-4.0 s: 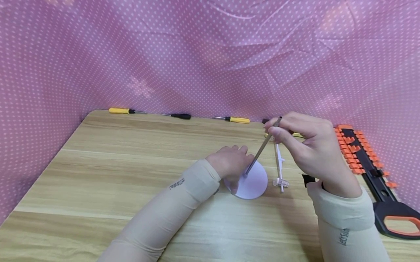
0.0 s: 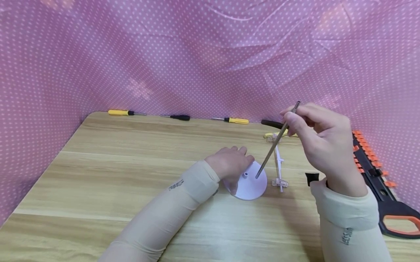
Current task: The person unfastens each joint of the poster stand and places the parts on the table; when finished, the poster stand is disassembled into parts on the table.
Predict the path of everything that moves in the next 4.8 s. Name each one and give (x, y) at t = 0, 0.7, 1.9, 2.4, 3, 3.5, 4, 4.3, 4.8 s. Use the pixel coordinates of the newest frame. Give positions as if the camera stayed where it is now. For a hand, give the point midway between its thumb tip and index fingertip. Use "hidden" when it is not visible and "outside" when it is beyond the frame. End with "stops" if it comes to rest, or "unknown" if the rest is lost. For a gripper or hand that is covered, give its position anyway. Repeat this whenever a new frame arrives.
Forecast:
long thin metal rod: (277, 140) (283, 145) (287, 155) (287, 160) (287, 162) (289, 166) (290, 167) (290, 168) (288, 171)
right hand: (281, 117) (283, 114) (280, 116) (276, 121) (274, 125) (272, 127) (276, 129) (276, 128) (274, 135)

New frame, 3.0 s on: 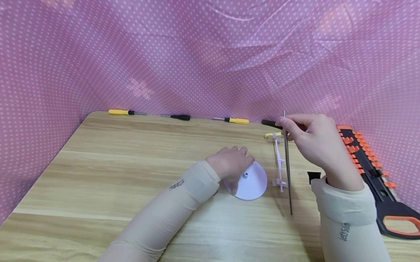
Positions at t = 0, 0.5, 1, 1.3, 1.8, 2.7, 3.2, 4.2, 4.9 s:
long thin metal rod: (288, 163) (290, 167) (291, 168) (291, 168) (289, 172) (291, 174) (293, 177) (296, 183) (294, 184)
right hand: (275, 125) (273, 127) (277, 130) (276, 129) (275, 136) (280, 138) (282, 141) (283, 147) (281, 149)

